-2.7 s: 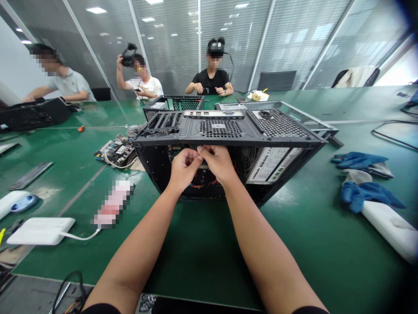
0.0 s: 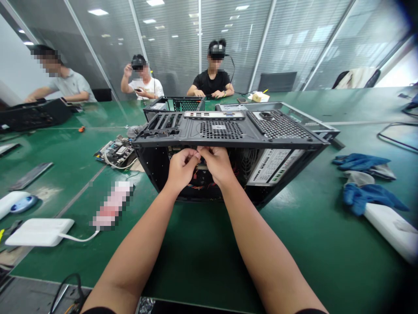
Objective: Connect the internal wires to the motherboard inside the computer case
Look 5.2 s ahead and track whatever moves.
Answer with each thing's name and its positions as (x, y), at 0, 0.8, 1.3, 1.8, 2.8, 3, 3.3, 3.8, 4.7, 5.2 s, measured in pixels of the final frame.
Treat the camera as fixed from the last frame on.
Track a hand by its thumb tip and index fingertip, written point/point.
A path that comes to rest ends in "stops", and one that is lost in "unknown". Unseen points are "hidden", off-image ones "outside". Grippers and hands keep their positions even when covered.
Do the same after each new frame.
right hand: (199, 145)/(200, 152) (198, 146)/(200, 153) (198, 147)/(202, 154) (199, 147)/(201, 154) (199, 149)/(201, 155) (199, 148)/(201, 154) (200, 147)/(203, 154) (198, 149)/(200, 156) (199, 149)/(201, 155) (199, 153)/(200, 160)

